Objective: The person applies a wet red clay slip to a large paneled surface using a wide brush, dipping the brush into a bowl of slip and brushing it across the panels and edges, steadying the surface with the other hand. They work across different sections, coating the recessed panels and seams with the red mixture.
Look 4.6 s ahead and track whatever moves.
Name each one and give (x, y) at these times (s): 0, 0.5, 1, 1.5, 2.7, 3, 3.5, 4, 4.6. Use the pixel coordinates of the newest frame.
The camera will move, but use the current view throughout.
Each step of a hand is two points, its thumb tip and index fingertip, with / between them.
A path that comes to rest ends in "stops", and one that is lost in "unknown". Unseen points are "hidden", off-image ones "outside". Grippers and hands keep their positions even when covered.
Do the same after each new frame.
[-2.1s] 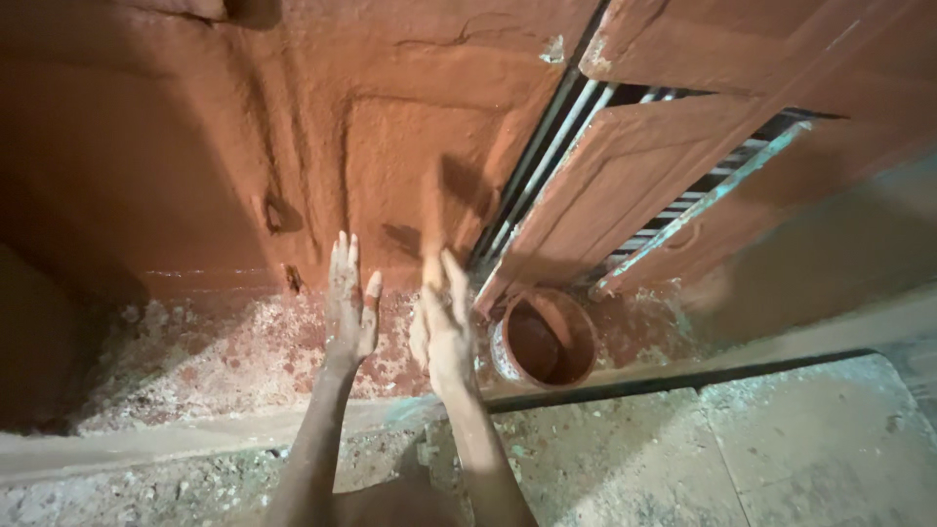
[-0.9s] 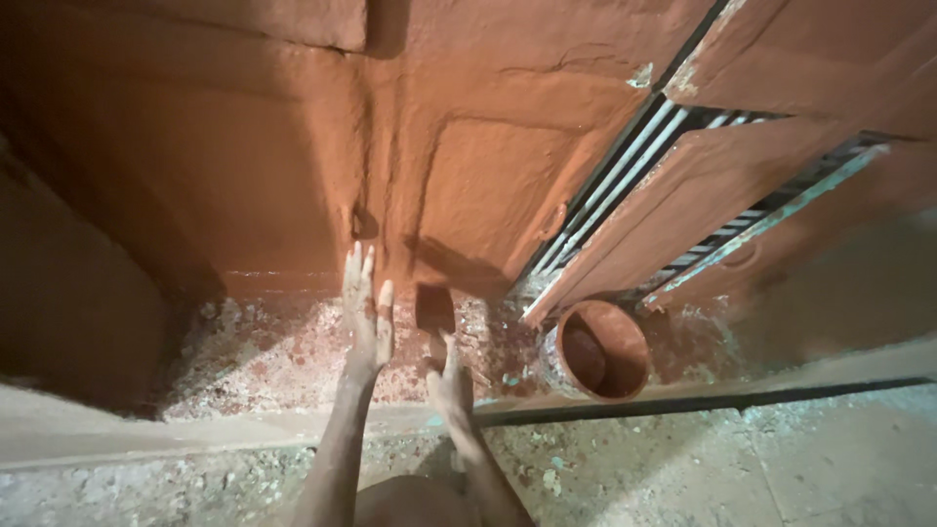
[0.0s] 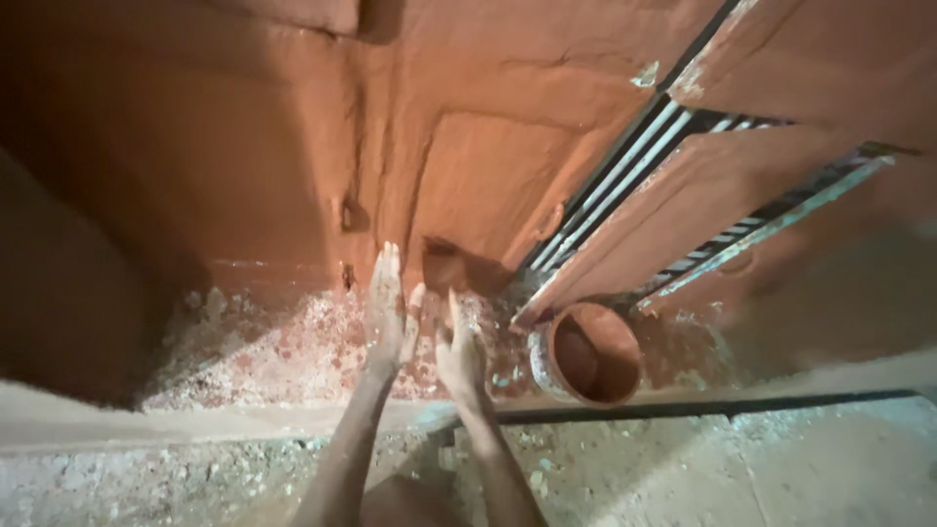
wide paintbrush with wooden handle: (447, 285) (469, 278) (579, 199) (452, 335) (405, 185) (402, 225) (394, 235) (417, 275) (471, 174)
left hand: (421, 290)/(392, 252) (430, 274)/(403, 235) (448, 272)/(419, 234) (448, 293)/(416, 257) (328, 271)/(284, 234) (327, 288)/(288, 247) (331, 283)/(295, 245) (388, 263)/(353, 219) (397, 264)/(362, 224)
right hand: (441, 334)/(457, 294) (461, 326)/(477, 287) (552, 269)/(578, 230) (455, 363)/(460, 328) (408, 232)/(403, 232) (407, 279)/(403, 257) (395, 266)/(390, 262) (416, 300)/(421, 297) (469, 242)/(470, 224)

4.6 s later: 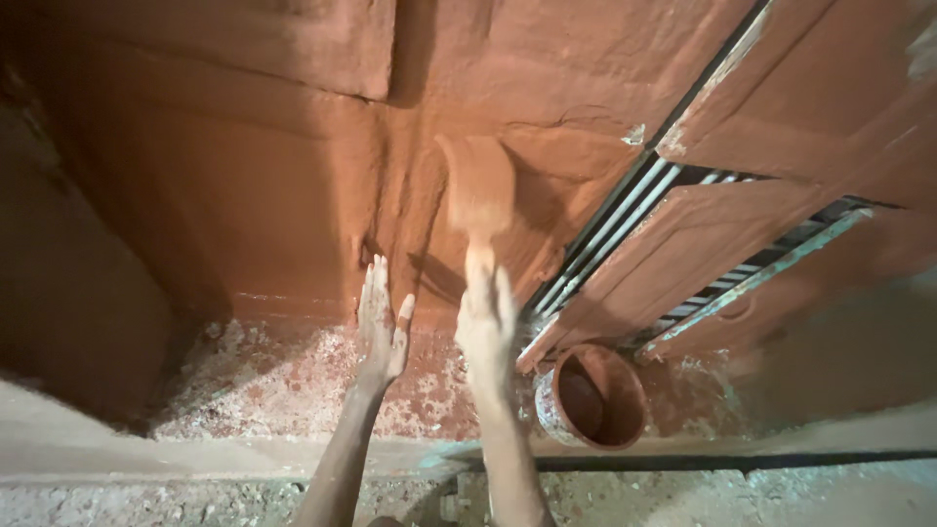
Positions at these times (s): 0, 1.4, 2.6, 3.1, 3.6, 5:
wide paintbrush with wooden handle: (480, 220) (542, 264) (476, 247) (439, 347) (425, 361) (440, 344)
left hand: (409, 302)/(379, 263) (466, 303)/(445, 265) (400, 334)/(375, 304) (408, 355)/(384, 321) (400, 359)/(376, 325) (396, 346)/(370, 314)
right hand: (477, 282)/(479, 265) (546, 302)/(540, 289) (475, 294)/(455, 297) (449, 380)/(451, 356) (424, 400)/(429, 368) (434, 385)/(447, 351)

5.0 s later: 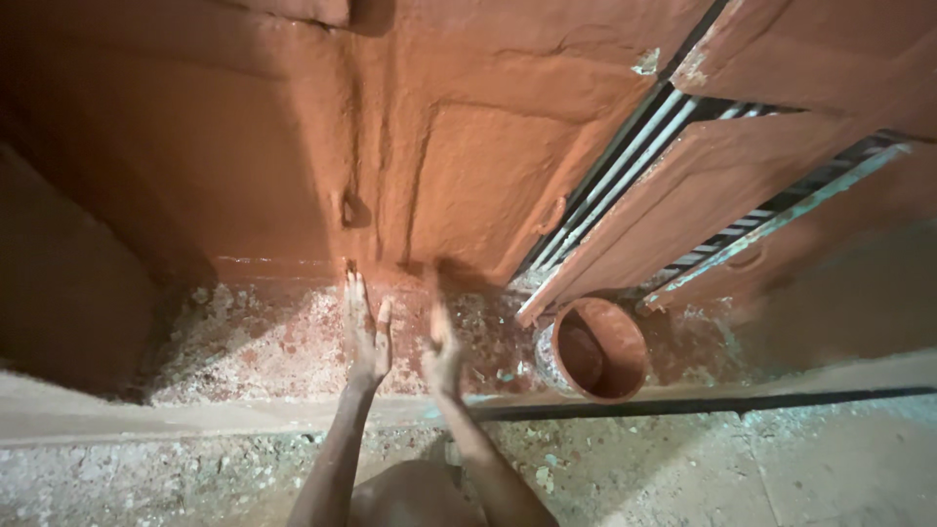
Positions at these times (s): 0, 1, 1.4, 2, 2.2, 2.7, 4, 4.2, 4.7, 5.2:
wide paintbrush with wooden handle: (436, 300) (393, 290) (515, 290) (517, 274) (512, 287) (428, 312) (516, 240) (466, 319) (482, 165) (431, 268)
left hand: (389, 306)/(358, 272) (399, 306)/(391, 270) (410, 295)/(389, 259) (395, 291)/(371, 255) (396, 288)/(371, 251) (396, 281)/(372, 239) (459, 262)/(430, 221) (456, 242)/(426, 206) (404, 250)/(377, 212) (389, 242)/(347, 181)
right hand: (431, 341)/(443, 307) (396, 337)/(397, 318) (492, 323)/(520, 306) (491, 318)/(523, 295) (484, 307)/(517, 287) (435, 344)/(435, 316) (507, 288)/(520, 255) (462, 338)/(466, 311) (471, 231)/(487, 190) (445, 299)/(456, 272)

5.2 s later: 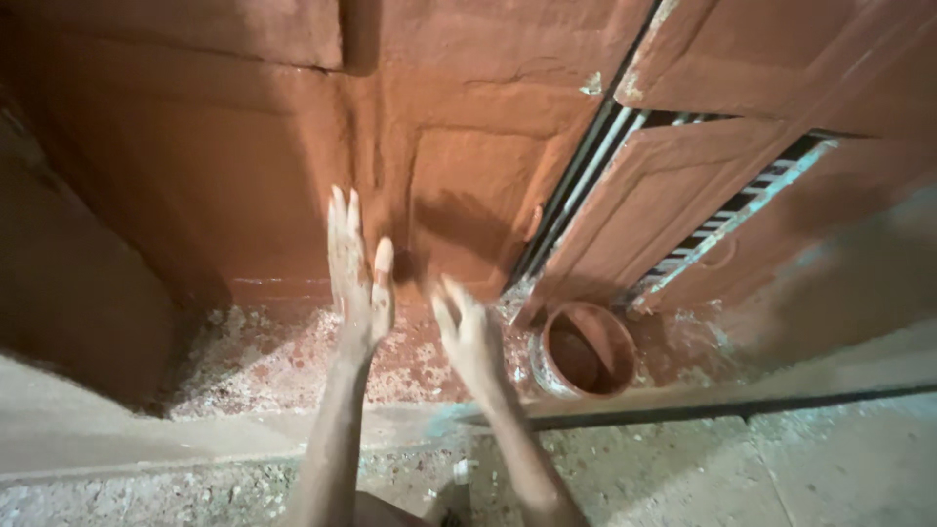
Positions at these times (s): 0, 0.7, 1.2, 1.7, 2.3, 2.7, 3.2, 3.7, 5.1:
wide paintbrush with wooden handle: (425, 275) (503, 144) (598, 169) (153, 144) (569, 217) (399, 165) (267, 153) (101, 157) (270, 305)
left hand: (383, 246)/(346, 196) (346, 194)/(295, 145) (322, 190)/(272, 137) (183, 234)/(107, 184) (221, 220)/(164, 172) (133, 190)/(54, 136) (60, 224)/(59, 168) (164, 251)/(156, 209) (196, 274)/(211, 315)
right hand: (438, 302)/(447, 278) (504, 183)/(497, 163) (607, 209)/(601, 194) (202, 186)/(163, 136) (535, 263)/(567, 242) (372, 206)/(405, 186) (240, 197)/(269, 167) (121, 212)/(140, 176) (271, 338)/(281, 295)

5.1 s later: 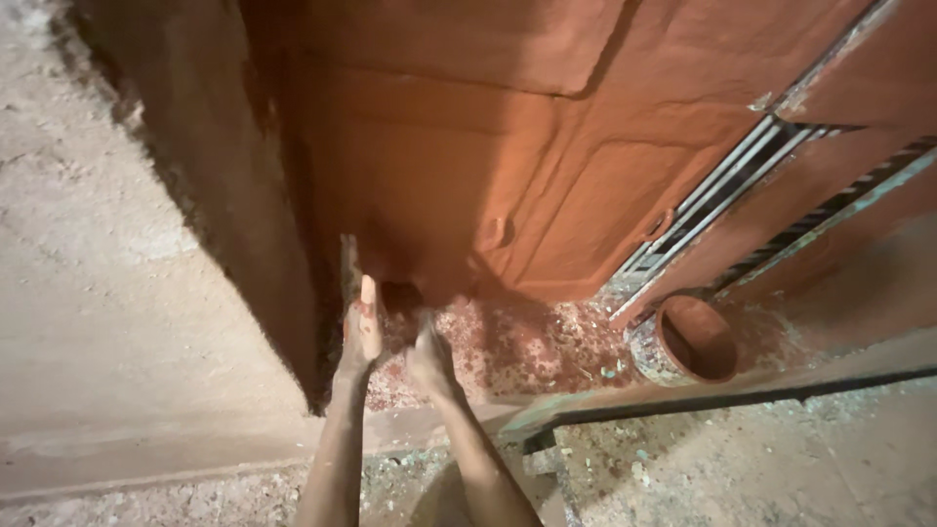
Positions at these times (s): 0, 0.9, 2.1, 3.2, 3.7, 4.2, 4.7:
wide paintbrush with wooden handle: (411, 305) (504, 216) (495, 321) (652, 179) (544, 325) (595, 188) (562, 249)
left hand: (368, 277)/(368, 315) (405, 284)/(391, 254) (478, 308)/(454, 270) (562, 288)/(531, 255) (554, 297)/(525, 265) (546, 280)/(516, 248) (550, 254)/(520, 218)
right hand: (415, 335)/(420, 296) (491, 263)/(509, 229) (500, 331)/(510, 298) (646, 242)/(660, 204) (543, 352)/(548, 319) (589, 255)/(597, 221) (561, 289)/(568, 260)

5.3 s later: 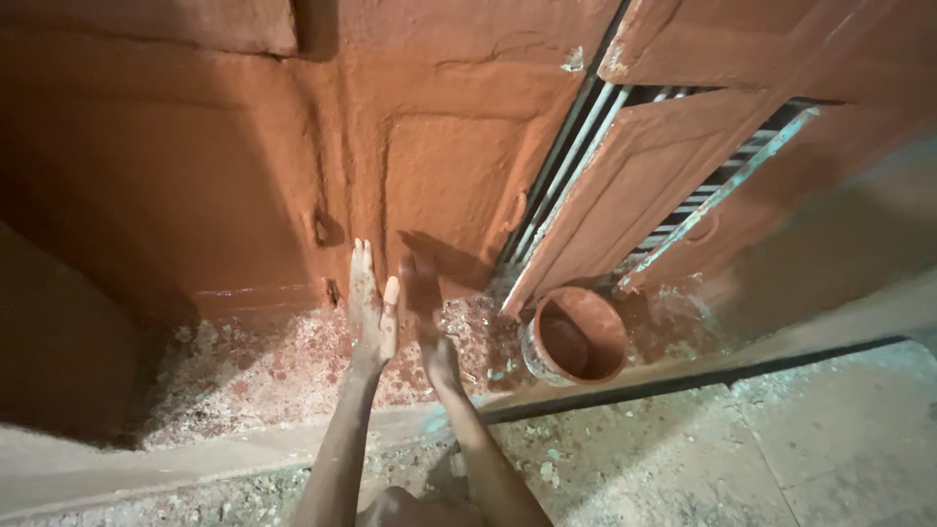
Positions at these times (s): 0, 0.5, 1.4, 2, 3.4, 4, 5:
wide paintbrush with wooden handle: (423, 297) (520, 166) (617, 363) (562, 335) (630, 338) (614, 351) (714, 344)
left hand: (394, 284)/(363, 247) (427, 278)/(395, 241) (562, 378)/(527, 333) (571, 387)/(523, 343) (573, 387)/(523, 343) (572, 387)/(522, 341) (579, 381)/(535, 335)
right hand: (419, 321)/(419, 314) (520, 216)/(503, 213) (626, 408)/(626, 400) (559, 356)/(558, 358) (667, 392)/(665, 376) (641, 399)/(646, 399) (709, 388)/(701, 384)

